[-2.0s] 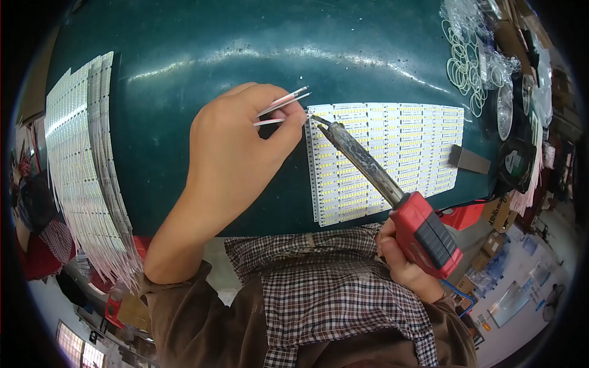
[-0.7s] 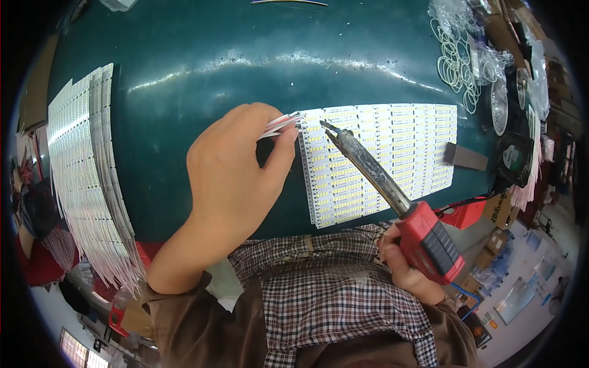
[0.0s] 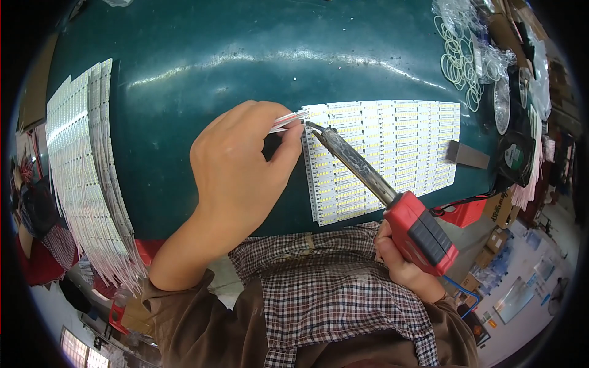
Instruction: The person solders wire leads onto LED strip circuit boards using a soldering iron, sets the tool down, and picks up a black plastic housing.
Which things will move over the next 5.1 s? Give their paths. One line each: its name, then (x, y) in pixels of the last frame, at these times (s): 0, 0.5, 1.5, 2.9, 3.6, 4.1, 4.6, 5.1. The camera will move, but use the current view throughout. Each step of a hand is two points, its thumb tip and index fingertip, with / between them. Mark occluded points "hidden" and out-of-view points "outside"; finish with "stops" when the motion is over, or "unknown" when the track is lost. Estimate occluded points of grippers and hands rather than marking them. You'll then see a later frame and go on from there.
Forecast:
red soldering gun: (396, 203) (402, 208) (409, 206) (392, 210) (396, 213) (409, 214) (413, 217) (400, 219)
small bunch of pink-white wire leads: (283, 122) (283, 122) (285, 113) (286, 130) (285, 129) (289, 130) (253, 121) (283, 136)
left hand: (291, 126)/(284, 118) (290, 125)/(283, 117) (285, 118)/(282, 120) (287, 138)/(282, 136) (290, 138)/(284, 128) (284, 139)/(282, 128) (255, 115)/(253, 120) (295, 147)/(283, 149)
right hand: (368, 246)/(371, 226) (371, 248)/(375, 232) (379, 247)/(383, 240) (368, 249)/(371, 232) (371, 252)/(376, 239) (378, 253)/(380, 242) (381, 255)/(384, 242) (374, 256)/(379, 241)

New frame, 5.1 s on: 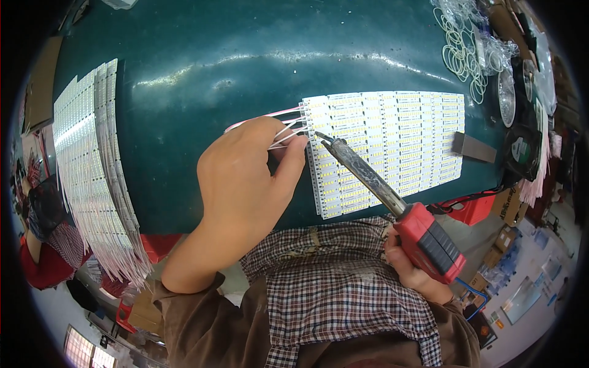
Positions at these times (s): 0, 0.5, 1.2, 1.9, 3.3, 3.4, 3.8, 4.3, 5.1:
small bunch of pink-white wire leads: (284, 130) (285, 130) (285, 129) (280, 119) (280, 130) (280, 130) (281, 130) (284, 131) (278, 132)
left hand: (296, 140)/(284, 142) (295, 140)/(282, 144) (294, 139)/(284, 140) (270, 118)/(263, 123) (294, 147)/(290, 143) (295, 148)/(289, 142) (297, 149)/(290, 142) (296, 150)/(291, 142) (295, 157)/(291, 152)

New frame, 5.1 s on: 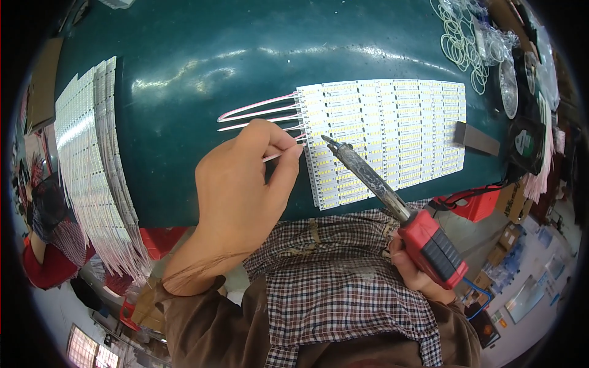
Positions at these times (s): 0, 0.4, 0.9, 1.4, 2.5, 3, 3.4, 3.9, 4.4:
red soldering gun: (411, 219) (399, 217) (404, 220) (401, 220) (447, 192) (456, 175) (457, 173) (455, 188) (442, 201)
small bunch of pink-white wire leads: (272, 124) (274, 123) (273, 123) (273, 124) (261, 128) stops
thick bundle of pink-white wire leads: hidden hidden hidden hidden outside outside outside outside (209, 45)
left hand: (290, 148)/(286, 143) (295, 148)/(289, 145) (294, 146)/(287, 144) (294, 145)/(288, 145) outside outside outside outside (255, 45)/(251, 49)
right hand: (388, 254)/(394, 240) (382, 255)/(387, 236) (387, 250)/(393, 235) (383, 254)/(389, 239) (420, 228)/(421, 222) (434, 211)/(433, 205) (434, 211)/(434, 208) (427, 226)/(428, 220) (416, 236)/(419, 231)

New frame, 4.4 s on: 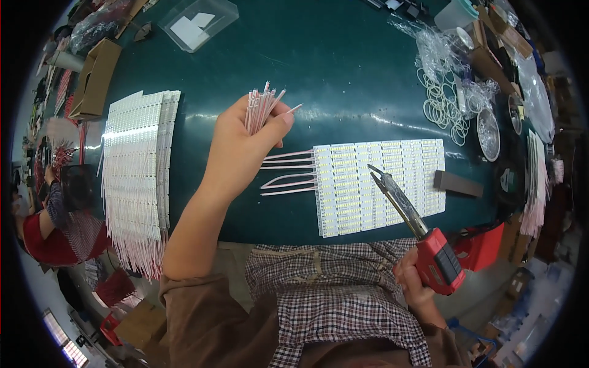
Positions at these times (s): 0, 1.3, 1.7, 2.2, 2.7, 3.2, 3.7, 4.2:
red soldering gun: (424, 236) (391, 250) (394, 254) (393, 256) (403, 257) (406, 264) (392, 259) (398, 263)
thick bundle of pink-white wire leads: (260, 109) (299, 191) (300, 191) (302, 192) (296, 186) (301, 207) (302, 202) (303, 201)
left hand: (289, 116)/(286, 117) (309, 193)/(298, 194) (308, 197)/(295, 197) (306, 200)/(292, 198) (301, 194)/(297, 191) (305, 203)/(296, 203) (311, 202)/(296, 204) (304, 207)/(293, 207)
right hand: (402, 266)/(405, 263) (372, 283)/(376, 274) (377, 284)/(381, 274) (375, 287)/(377, 277) (381, 288)/(383, 279) (382, 293)/(385, 283) (376, 286)/(380, 274) (376, 292)/(378, 281)

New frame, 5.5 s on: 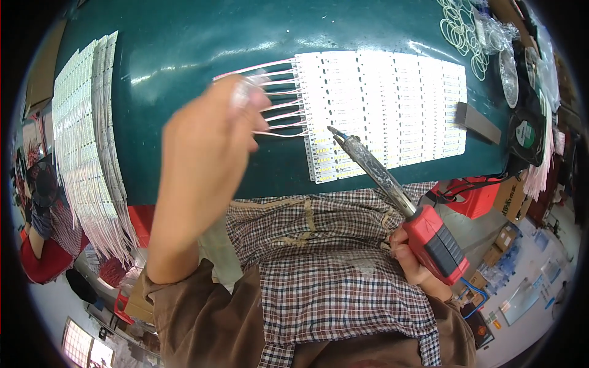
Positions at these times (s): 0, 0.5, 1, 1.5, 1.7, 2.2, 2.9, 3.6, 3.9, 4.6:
red soldering gun: (415, 215) (416, 219) (412, 219) (406, 219) (404, 219) (399, 217) (402, 219) (414, 220) (417, 220) (411, 224)
thick bundle of pink-white wire leads: (245, 94) (266, 127) (279, 139) (280, 144) (280, 145) (285, 153) (285, 151) (289, 151) (277, 132) (277, 146)
left hand: (258, 93)/(256, 98) (287, 134)/(279, 134) (292, 143)/(281, 142) (294, 142)/(284, 143) (294, 143)/(286, 142) (298, 146)/(289, 137) (297, 146)/(288, 137) (293, 152)/(291, 136) (290, 136)/(288, 132) (299, 150)/(283, 154)

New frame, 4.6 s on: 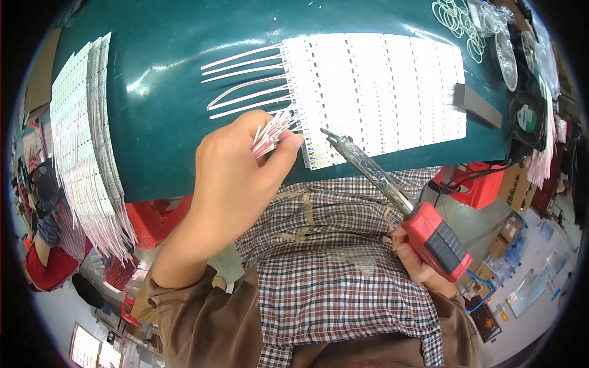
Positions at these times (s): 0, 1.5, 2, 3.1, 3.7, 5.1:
red soldering gun: (414, 213) (400, 213) (415, 213) (403, 212) (403, 216) (420, 219)
thick bundle of pink-white wire leads: (270, 134) (275, 129) (241, 108) (279, 147) (278, 145) (250, 154)
left hand: (292, 138)/(276, 143) (293, 138)/(280, 142) (253, 108)/(258, 110) (296, 144)/(277, 152) (293, 149)/(276, 153) (274, 146)/(265, 142)

